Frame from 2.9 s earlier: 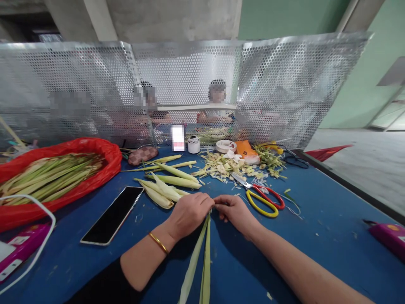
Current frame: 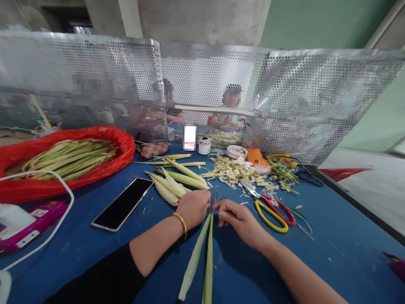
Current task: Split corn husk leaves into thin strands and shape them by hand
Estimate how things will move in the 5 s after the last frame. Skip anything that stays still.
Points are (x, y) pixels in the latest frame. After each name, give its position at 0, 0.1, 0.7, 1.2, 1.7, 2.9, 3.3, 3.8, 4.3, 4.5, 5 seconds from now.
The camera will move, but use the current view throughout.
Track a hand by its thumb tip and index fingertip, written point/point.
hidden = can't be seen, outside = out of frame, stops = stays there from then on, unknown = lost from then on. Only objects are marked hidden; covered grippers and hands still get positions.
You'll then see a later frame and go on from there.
bunch of pale green corn husk strips: (204, 252) (203, 251) (205, 249) (204, 251) (201, 253) (201, 259) (202, 260) (202, 258) (202, 254) (202, 253) (202, 250)
left hand: (207, 204)/(208, 206) (208, 205)/(209, 207) (215, 202)/(212, 205) (213, 207)/(210, 208) (221, 206)/(213, 207) (226, 212)/(219, 212) (225, 210)/(218, 211) (223, 209)/(217, 208) (220, 210)/(219, 208) (219, 210)/(217, 206) (215, 207)/(216, 204)
right hand: (219, 212)/(223, 223) (217, 213)/(218, 223) (219, 215)/(223, 223) (221, 218)/(225, 224) (220, 208)/(224, 216) (220, 213)/(224, 218) (224, 211)/(223, 214) (223, 211)/(223, 216) (222, 215)/(223, 220) (222, 217)/(223, 221) (227, 217)/(216, 208)

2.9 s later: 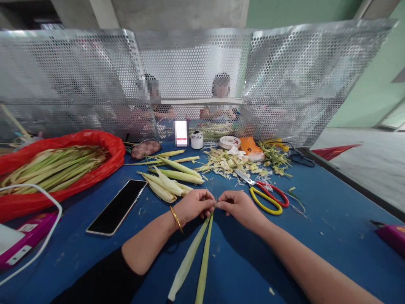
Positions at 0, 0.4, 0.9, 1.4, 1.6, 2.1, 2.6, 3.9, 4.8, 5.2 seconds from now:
bunch of pale green corn husk strips: (199, 251) (200, 252) (200, 250) (200, 246) (200, 245) (200, 242) (198, 244) (199, 242) (200, 248) (200, 246)
left hand: (220, 203)/(214, 204) (219, 201)/(213, 203) (218, 201)/(212, 201) (215, 202)/(214, 200) (214, 202)/(212, 199) (210, 200)/(211, 197) (209, 198)/(210, 201) (203, 191)/(205, 195) (209, 196)/(209, 200) (211, 195)/(210, 198)
right hand: (215, 205)/(220, 209) (219, 202)/(219, 206) (218, 202)/(219, 208) (218, 207)/(219, 211) (218, 208)/(219, 212) (223, 208)/(212, 200) (221, 207)/(212, 205) (214, 209)/(219, 219) (214, 208)/(221, 215) (213, 202)/(217, 211)

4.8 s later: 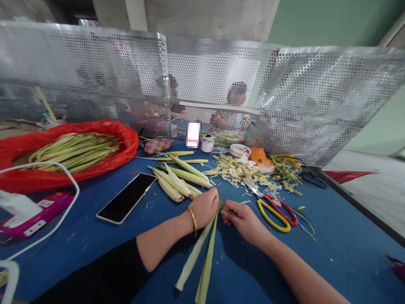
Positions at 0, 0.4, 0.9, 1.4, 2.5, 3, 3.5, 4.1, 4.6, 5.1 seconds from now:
bunch of pale green corn husk strips: (204, 251) (203, 249) (202, 249) (202, 245) (203, 243) (203, 242) (203, 244) (203, 241) (202, 239) (202, 229)
scissors with red and yellow handles: (268, 206) (268, 206) (268, 206) (264, 201) (270, 213) (260, 218) (251, 220) (248, 218) (263, 207) (259, 210)
left hand: (217, 200)/(217, 205) (219, 199)/(217, 202) (226, 209)/(223, 211) (221, 203)/(219, 206) (218, 196)/(217, 197) (219, 191)/(217, 194) (220, 193)/(220, 196) (221, 193)/(219, 195) (216, 186)/(214, 188) (240, 167)/(243, 169)
right hand: (221, 213)/(228, 221) (221, 206)/(224, 216) (230, 197)/(226, 202) (273, 210)/(267, 197) (263, 221)/(254, 204) (257, 225)/(244, 209) (251, 221)/(236, 206) (250, 220)/(235, 208) (264, 207)/(258, 196) (263, 212)/(261, 208)

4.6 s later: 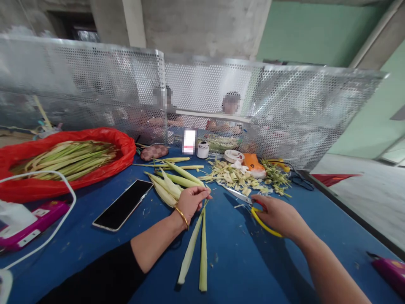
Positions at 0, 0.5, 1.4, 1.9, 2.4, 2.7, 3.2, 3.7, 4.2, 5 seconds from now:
scissors with red and yellow handles: (256, 210) (254, 213) (265, 207) (285, 189) (286, 188) (285, 188) (285, 186) (305, 183) (333, 182) (341, 183)
small bundle of white string: (266, 198) (266, 198) (266, 198) (266, 198) (266, 198) (266, 198) (266, 198) (266, 198) (266, 198) (268, 180)
left hand: (211, 191)/(210, 193) (233, 173)/(236, 174) (210, 176)/(208, 171) unknown
right hand: (257, 210)/(251, 199) (256, 215)/(254, 211) (272, 212)/(258, 196) (273, 191)/(267, 180) (274, 190)/(269, 179) (273, 190)/(268, 180) (273, 189)/(271, 180) (291, 184)/(290, 177) (316, 184)/(317, 179) (323, 184)/(325, 180)

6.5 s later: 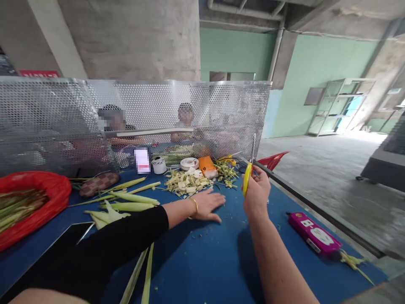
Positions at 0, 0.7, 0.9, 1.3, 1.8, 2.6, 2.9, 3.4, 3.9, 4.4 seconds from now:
bunch of pale green corn husk strips: (143, 269) (143, 269) (143, 269) (143, 269) (143, 269) (136, 285) (140, 284) (114, 246) (120, 217) (128, 216)
scissors with red and yellow handles: (249, 171) (241, 172) (241, 172) (239, 172) (237, 174) (212, 201) (209, 209) stops
left hand: (219, 216)/(223, 199) (199, 192)/(201, 192) (219, 201)/(221, 198) (223, 197)/(223, 192) (195, 170)/(194, 166) (160, 222)/(150, 236) (159, 242)/(151, 246) (141, 210)/(149, 220) (153, 217)/(163, 215) (158, 223)/(167, 230)
right hand: (244, 172)/(252, 167) (237, 176)/(244, 169) (236, 176)/(244, 169) (235, 176)/(241, 168) (234, 177)/(238, 169) (215, 201)/(215, 200) (177, 228)/(170, 227) (152, 231)/(154, 234) (161, 225)/(157, 234) (156, 223)/(155, 220)

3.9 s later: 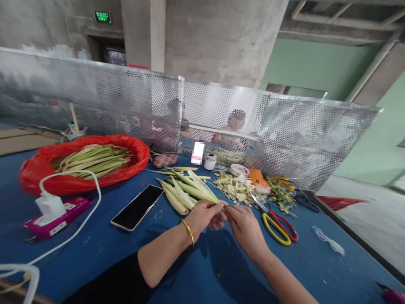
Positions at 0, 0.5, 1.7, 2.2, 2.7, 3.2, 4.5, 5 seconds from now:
bunch of pale green corn husk strips: (206, 192) (213, 194) (234, 194) (224, 198) (214, 204) (233, 216) (229, 219) (229, 228)
left hand: (226, 204)/(228, 206) (228, 211)/(232, 221) (239, 219)/(236, 231) (223, 205)/(229, 211) (216, 197)/(220, 201) (240, 218)/(239, 230) (235, 212)/(235, 217) (237, 222)/(238, 227)
right hand: (227, 214)/(221, 221) (228, 211)/(225, 207) (237, 206)/(233, 209) (237, 206)/(236, 207) (233, 214)/(224, 211) (236, 207)/(237, 212) (250, 196)/(253, 190) (240, 201)/(229, 201)

